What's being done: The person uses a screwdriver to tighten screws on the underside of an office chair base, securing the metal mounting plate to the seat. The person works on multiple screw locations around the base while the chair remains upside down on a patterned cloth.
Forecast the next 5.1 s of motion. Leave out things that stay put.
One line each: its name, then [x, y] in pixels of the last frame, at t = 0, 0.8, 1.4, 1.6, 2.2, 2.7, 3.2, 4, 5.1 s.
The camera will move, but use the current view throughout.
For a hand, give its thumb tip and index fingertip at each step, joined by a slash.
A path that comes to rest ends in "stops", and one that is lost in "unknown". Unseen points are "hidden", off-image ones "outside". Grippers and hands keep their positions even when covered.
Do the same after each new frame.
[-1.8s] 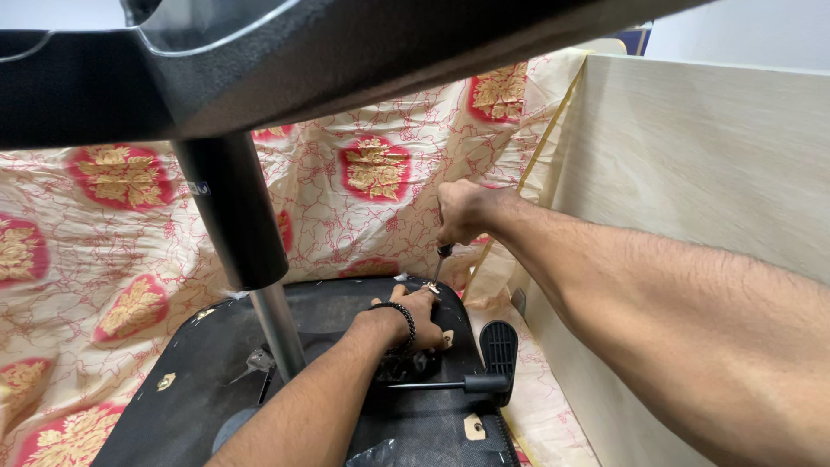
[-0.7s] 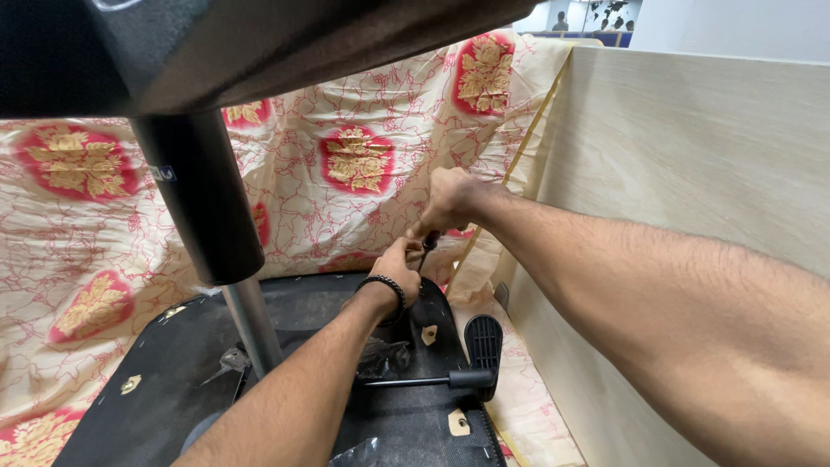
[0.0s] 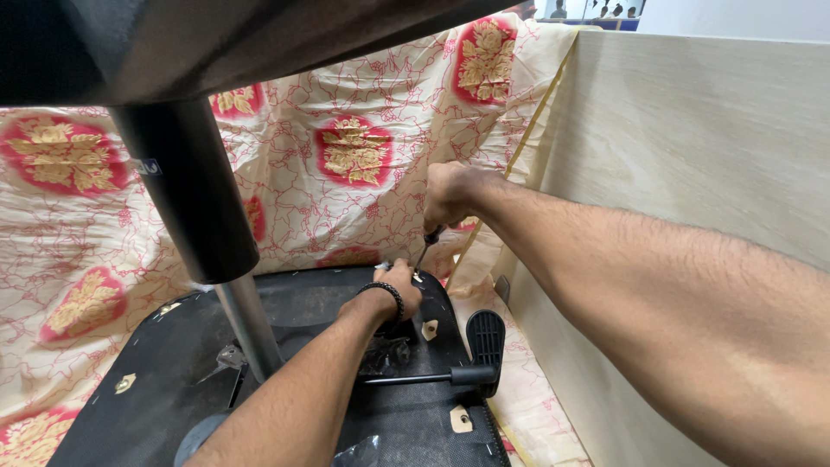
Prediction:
red and black screwdriver: [432, 236] [426, 229] [429, 226] [428, 227] [427, 232] [416, 228] [418, 223] [427, 226] [426, 222]
left hand: [413, 290]/[410, 264] [407, 278]/[424, 242] [409, 280]/[420, 245] [411, 279]/[425, 242] [421, 253]/[417, 223] [415, 234]/[407, 227] [418, 231]/[410, 216] [436, 238]/[420, 228] [428, 234]/[427, 221]
right hand: [432, 236]/[451, 223] [425, 226]/[441, 206] [430, 222]/[445, 208] [431, 224]/[443, 203] [418, 218]/[431, 188] [388, 206]/[423, 197] [423, 197]/[418, 187] [410, 202]/[431, 204] [418, 201]/[436, 187]

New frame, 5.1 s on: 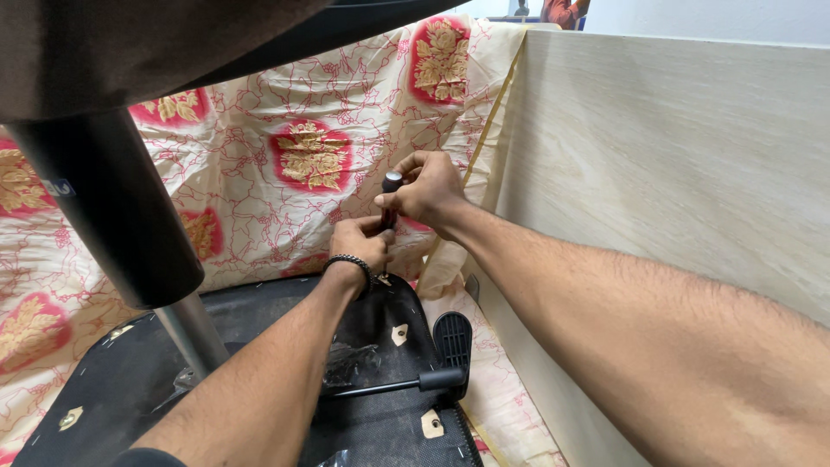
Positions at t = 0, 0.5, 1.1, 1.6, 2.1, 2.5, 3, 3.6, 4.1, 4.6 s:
left hand: [393, 233]/[392, 219] [408, 234]/[379, 220] [396, 221]/[381, 217] [400, 230]/[387, 220] [396, 228]/[391, 212] [415, 234]/[394, 218] [400, 232]/[382, 224] stops
right hand: [379, 200]/[397, 184] [372, 196]/[382, 180] [377, 197]/[376, 175] [399, 187]/[384, 174] [388, 186]/[400, 173] [379, 196]/[394, 169] [391, 195]/[385, 172] [393, 191]/[404, 168] [391, 189]/[406, 167] [393, 182]/[407, 158]

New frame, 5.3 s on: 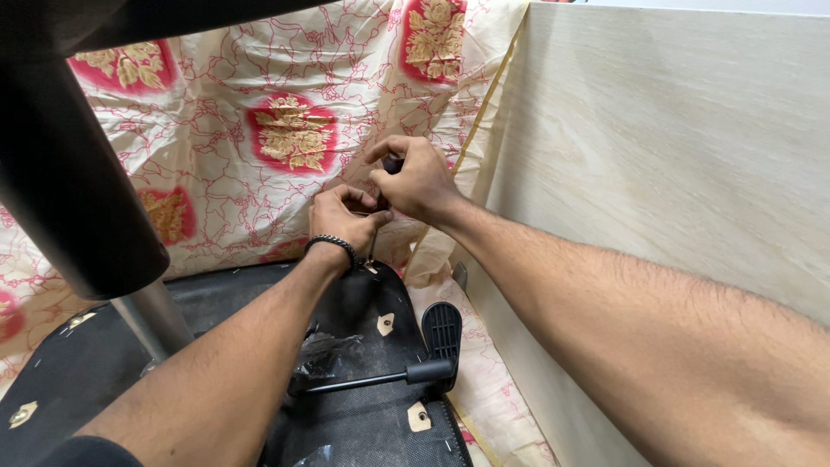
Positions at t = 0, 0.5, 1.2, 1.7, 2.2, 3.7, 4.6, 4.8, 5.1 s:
red and black screwdriver: [383, 202] [363, 203] [378, 201] [368, 199] stops
left hand: [388, 218]/[369, 209] [383, 219]/[353, 218] [389, 215]/[366, 208] [384, 215]/[362, 202] [383, 208]/[372, 193] [380, 201]/[371, 195] [386, 211]/[358, 200] stops
right hand: [380, 176]/[377, 163] [360, 181]/[367, 156] [364, 167]/[375, 135] [370, 173]/[360, 140] [372, 161]/[367, 140] [361, 159]/[378, 148] [355, 166]/[363, 146] [355, 165]/[374, 144] [357, 167]/[367, 140]

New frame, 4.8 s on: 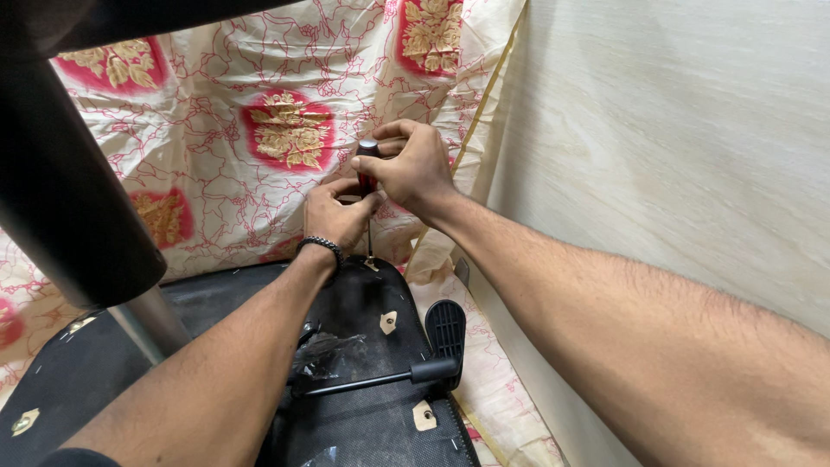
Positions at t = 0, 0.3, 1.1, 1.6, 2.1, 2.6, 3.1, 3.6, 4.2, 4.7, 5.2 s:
red and black screwdriver: [368, 189] [371, 192] [367, 190] [367, 189] [371, 187] [368, 188] [368, 190] [367, 194] [371, 191] [356, 193] [352, 200]
left hand: [382, 198]/[370, 189] [385, 203]/[365, 192] [383, 195]/[370, 186] [386, 197]/[371, 186] [382, 201]/[374, 189] [386, 196]/[370, 181] [381, 200]/[362, 191] [391, 203]/[352, 192] [389, 198]/[372, 186] [378, 204]/[351, 198] [380, 203]/[374, 203]
right hand: [357, 161]/[375, 139] [358, 162]/[368, 135] [355, 163]/[374, 136] [361, 157]/[377, 126] [362, 156]/[359, 130] [364, 150]/[371, 131] [362, 156]/[380, 126] [360, 154]/[369, 132] [354, 155]/[382, 131] [349, 158]/[339, 137] [367, 164]/[373, 154]

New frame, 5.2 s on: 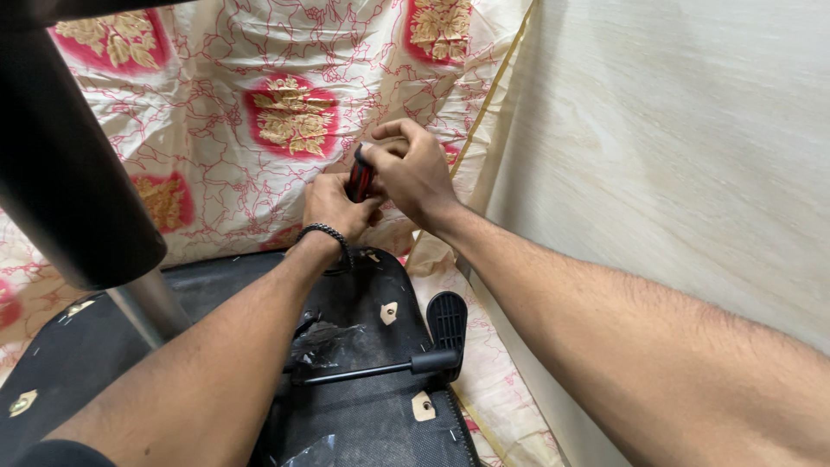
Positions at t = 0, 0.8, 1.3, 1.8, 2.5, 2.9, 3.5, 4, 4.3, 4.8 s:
red and black screwdriver: [357, 192] [350, 246] [357, 242] [453, 262] [450, 436] outside outside outside outside outside
left hand: [385, 196]/[379, 196] [346, 267]/[335, 275] [362, 269]/[350, 278] [461, 294]/[451, 288] outside outside outside outside outside outside
right hand: [373, 155]/[379, 145] [391, 280]/[375, 275] [401, 233]/[396, 235] [523, 250]/[519, 247] [523, 416]/[524, 413] outside outside outside [552, 449]/[537, 453] outside

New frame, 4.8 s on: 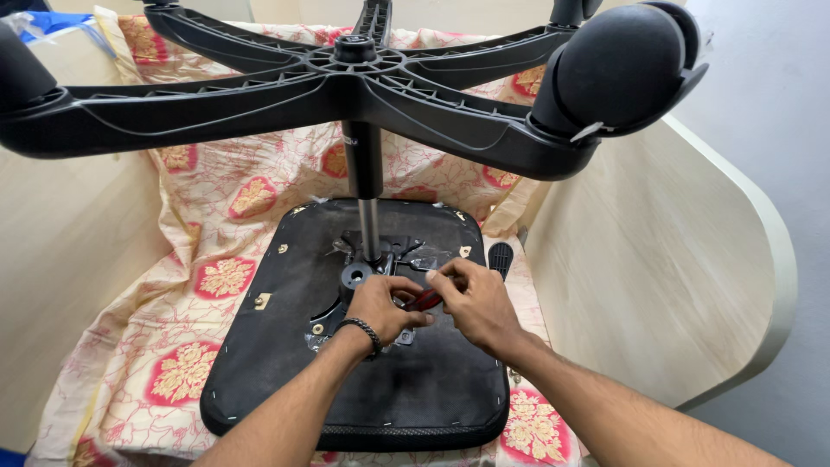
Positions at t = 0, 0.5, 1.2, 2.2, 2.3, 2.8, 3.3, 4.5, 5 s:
red and black screwdriver: [418, 302] [339, 277] [296, 225] [269, 212] [269, 212] [274, 212] stops
left hand: [431, 322]/[422, 297] [350, 296]/[340, 272] [283, 259]/[286, 249] [278, 271]/[272, 247] [272, 268]/[269, 249] [261, 261]/[266, 246] [260, 258]/[267, 247] [274, 230]/[277, 227] [280, 230]/[279, 219]
right hand: [431, 274]/[436, 287] [341, 246]/[365, 255] [279, 193]/[302, 199] [264, 194]/[277, 188] [265, 195]/[277, 195] [260, 191]/[272, 183] [258, 191]/[271, 188] [268, 207]/[292, 209] [284, 212]/[274, 212]

